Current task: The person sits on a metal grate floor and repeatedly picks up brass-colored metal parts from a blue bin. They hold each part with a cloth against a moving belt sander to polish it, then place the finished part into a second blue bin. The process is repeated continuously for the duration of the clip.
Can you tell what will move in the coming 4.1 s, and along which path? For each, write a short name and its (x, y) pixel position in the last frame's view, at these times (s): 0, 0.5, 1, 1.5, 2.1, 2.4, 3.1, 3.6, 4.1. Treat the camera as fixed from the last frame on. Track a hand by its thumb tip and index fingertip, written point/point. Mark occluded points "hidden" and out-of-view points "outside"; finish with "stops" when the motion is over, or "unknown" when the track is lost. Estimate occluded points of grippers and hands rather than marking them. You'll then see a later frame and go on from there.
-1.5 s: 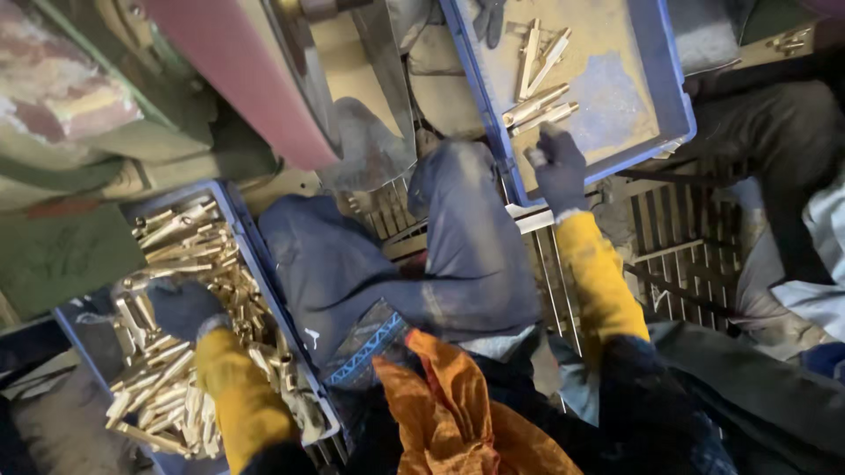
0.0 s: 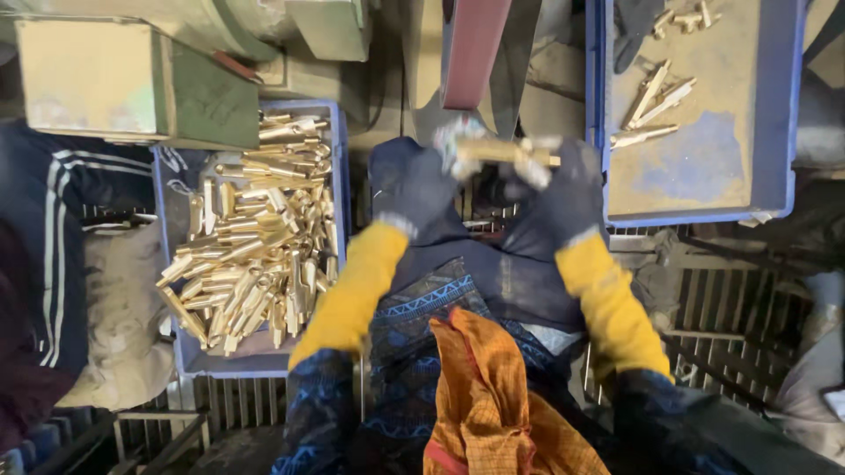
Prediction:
patterned cloth rag: (458, 142) (428, 134) (440, 135) (429, 211) (431, 137) (461, 120) (494, 150) (403, 221) (495, 191)
brass hexagonal part: (506, 153) (478, 128) (486, 132) (477, 207) (489, 139) (516, 136) (514, 204) (506, 210) (560, 202)
left hand: (470, 157)/(466, 133) (446, 138)/(442, 128) (454, 135)/(446, 122) (457, 222)/(449, 195) (448, 137)/(448, 126) (461, 131)/(472, 131) (481, 156)/(495, 146) (409, 220)/(410, 206) (518, 216)/(515, 185)
right hand: (524, 165)/(531, 152) (498, 132)/(509, 117) (501, 133)/(505, 125) (484, 214)/(502, 183) (498, 148)/(505, 131) (513, 144)/(538, 127) (504, 235)/(560, 199) (547, 191)/(499, 171) (587, 194)/(592, 166)

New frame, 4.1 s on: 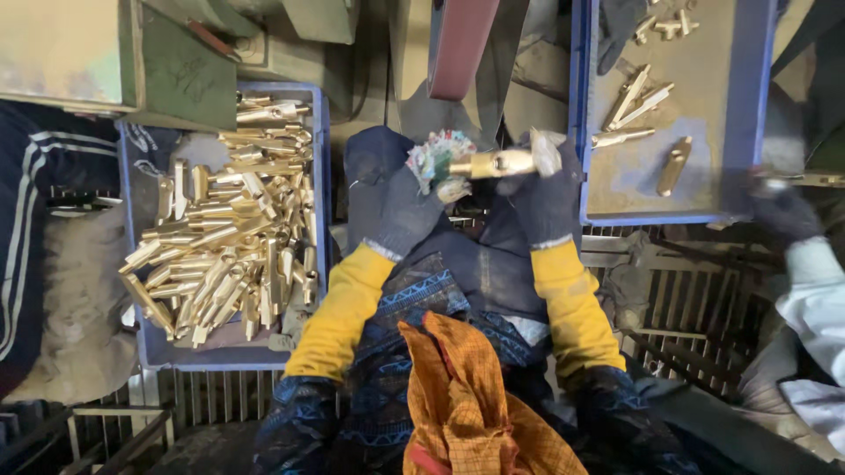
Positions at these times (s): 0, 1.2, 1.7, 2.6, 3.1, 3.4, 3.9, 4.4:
patterned cloth rag: (438, 158) (439, 122) (447, 121) (445, 116) (419, 166) (411, 142) (428, 111) (420, 122)
brass hexagonal part: (499, 164) (484, 120) (472, 106) (455, 119) (490, 152) (442, 168) (473, 115) (467, 118)
left hand: (462, 182)/(458, 152) (456, 142)/(453, 113) (459, 138)/(448, 117) (467, 135)/(464, 119) (416, 170)/(424, 141) (411, 162)/(404, 133) (440, 125)/(433, 127) (426, 130)/(428, 121)
right hand: (525, 155)/(531, 130) (521, 100)/(517, 94) (495, 86)/(476, 81) (433, 122)/(450, 112) (505, 150)/(493, 146) (427, 207)/(426, 140) (483, 129)/(505, 108) (487, 124)/(497, 111)

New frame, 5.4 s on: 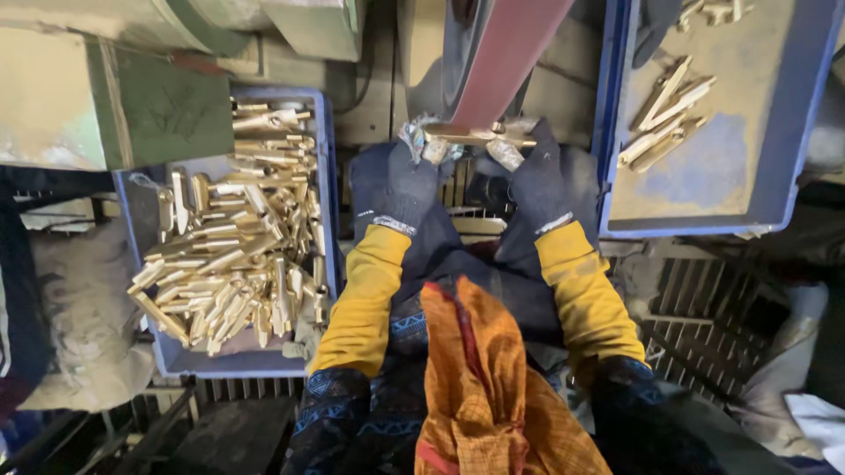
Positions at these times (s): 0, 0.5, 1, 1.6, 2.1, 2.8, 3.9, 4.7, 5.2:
patterned cloth rag: (422, 140) (438, 129) (336, 157) (141, 304) (234, 301) (475, 236) (462, 177) (432, 188) (462, 144)
brass hexagonal part: (478, 136) (483, 130) (379, 178) hidden hidden hidden hidden hidden hidden
brass hexagonal part: (667, 145) (667, 145) (667, 145) (667, 145) (565, 139) (568, 267) (518, 179) (506, 190) (520, 162)
left hand: (435, 146)/(440, 134) (452, 129)/(453, 120) (352, 176)/(349, 172) (163, 307)/(157, 319) (240, 300)/(225, 286) (494, 247)/(491, 227) (481, 176)/(480, 170) (446, 188)/(438, 173) (486, 153)/(483, 148)
right hand: (495, 145)/(507, 129) (504, 133)/(510, 126) (498, 258)/(525, 214) (534, 185)/(546, 178) (548, 171)/(545, 160) (543, 258)/(561, 227) (533, 179)/(537, 164) (487, 182)/(492, 164) (498, 166)/(531, 148)

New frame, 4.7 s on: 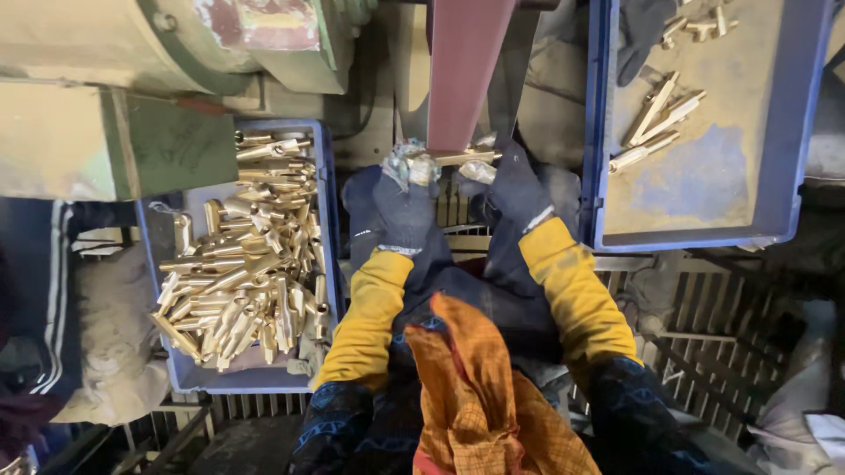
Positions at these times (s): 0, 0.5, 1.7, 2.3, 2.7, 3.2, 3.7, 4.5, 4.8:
patterned cloth rag: (409, 164) (453, 131) (445, 191) (454, 157) (453, 149) (463, 142) (447, 130) (434, 147) (447, 196)
brass hexagonal part: (465, 158) (480, 118) (485, 154) (474, 142) (475, 142) (488, 109) (491, 93) (450, 145) (471, 131)
left hand: (422, 164)/(417, 150) (477, 141)/(474, 136) (463, 200)/(463, 179) (465, 154)/(463, 154) (467, 153)/(467, 148) (474, 163)/(468, 131) (457, 127)/(461, 124) (444, 158)/(443, 154) (456, 199)/(459, 177)
right hand: (467, 163)/(474, 147) (473, 145)/(505, 128) (568, 166)/(549, 153) (524, 144)/(523, 133) (523, 155)/(529, 129) (529, 95)/(519, 105) (514, 119)/(525, 117) (507, 191)/(539, 166) (542, 160)/(529, 136)

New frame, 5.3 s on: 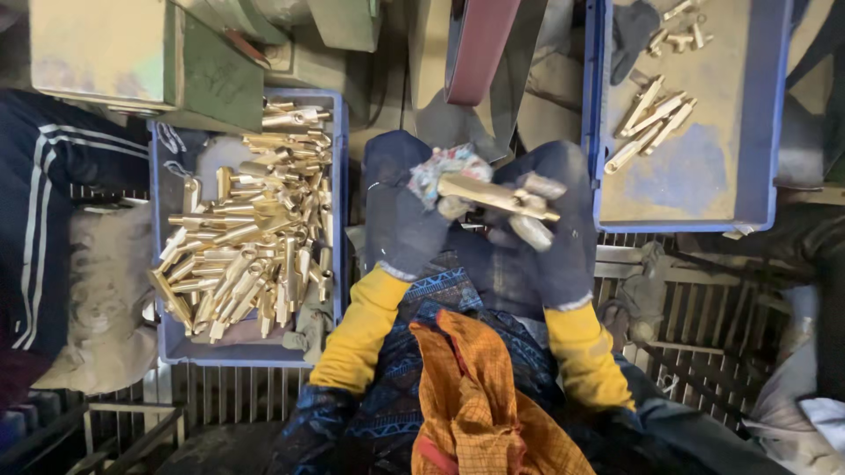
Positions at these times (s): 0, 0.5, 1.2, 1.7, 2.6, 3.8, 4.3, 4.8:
patterned cloth rag: (446, 174) (454, 148) (447, 138) (445, 133) (412, 177) (339, 262) (527, 211) (497, 161)
brass hexagonal part: (496, 197) (497, 145) (499, 134) (497, 128) (459, 209) hidden hidden hidden
brass hexagonal part: (632, 148) (632, 148) (632, 148) (632, 148) (632, 148) (625, 146) (649, 225) (570, 161)
left hand: (469, 193)/(467, 165) (456, 150)/(457, 140) (456, 140)/(458, 126) (450, 141)/(452, 116) (427, 182)/(410, 172) (346, 259)/(345, 247) (555, 227)/(552, 205) (503, 171)/(495, 148)
right hand: (525, 213)/(536, 177) (499, 163)/(512, 140) (513, 139)/(524, 125) (514, 135)/(523, 122) (490, 241)/(519, 193) (600, 166)/(596, 149) (592, 233)/(640, 188) (559, 172)/(572, 151)

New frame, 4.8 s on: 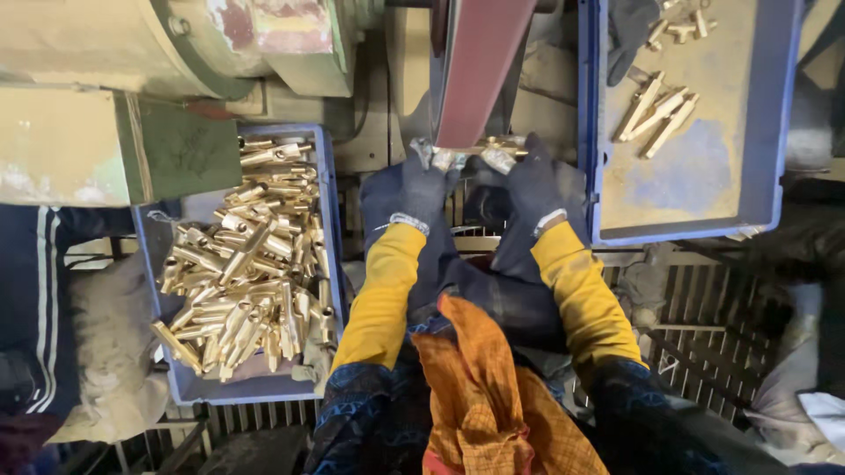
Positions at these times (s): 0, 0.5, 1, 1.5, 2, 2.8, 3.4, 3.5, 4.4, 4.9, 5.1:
patterned cloth rag: (436, 156) (430, 153) (410, 167) (413, 151) (421, 178) (436, 228) (449, 144) (451, 147) (460, 145) (463, 131) (467, 138)
brass hexagonal part: (483, 149) (471, 146) (450, 153) (469, 151) (505, 153) (500, 204) (486, 135) (492, 136) (486, 134) (488, 130) (469, 130)
left hand: (442, 165)/(433, 142) (443, 151)/(437, 136) (429, 179)/(417, 152) (427, 152)/(428, 141) (491, 140)/(509, 134) (462, 236)/(453, 210) (449, 143)/(448, 134) (454, 141)/(453, 138) (468, 155)/(458, 136) (462, 134)/(470, 129) (467, 126)/(474, 128)
right hand: (493, 163)/(508, 139) (485, 150)/(497, 135) (467, 163)/(470, 138) (474, 162)/(487, 138) (483, 162)/(504, 129) (555, 187)/(519, 163) (526, 120)/(526, 110) (530, 123)/(520, 116) (514, 115)/(503, 109) (482, 133)/(511, 132) (479, 152)/(486, 133)

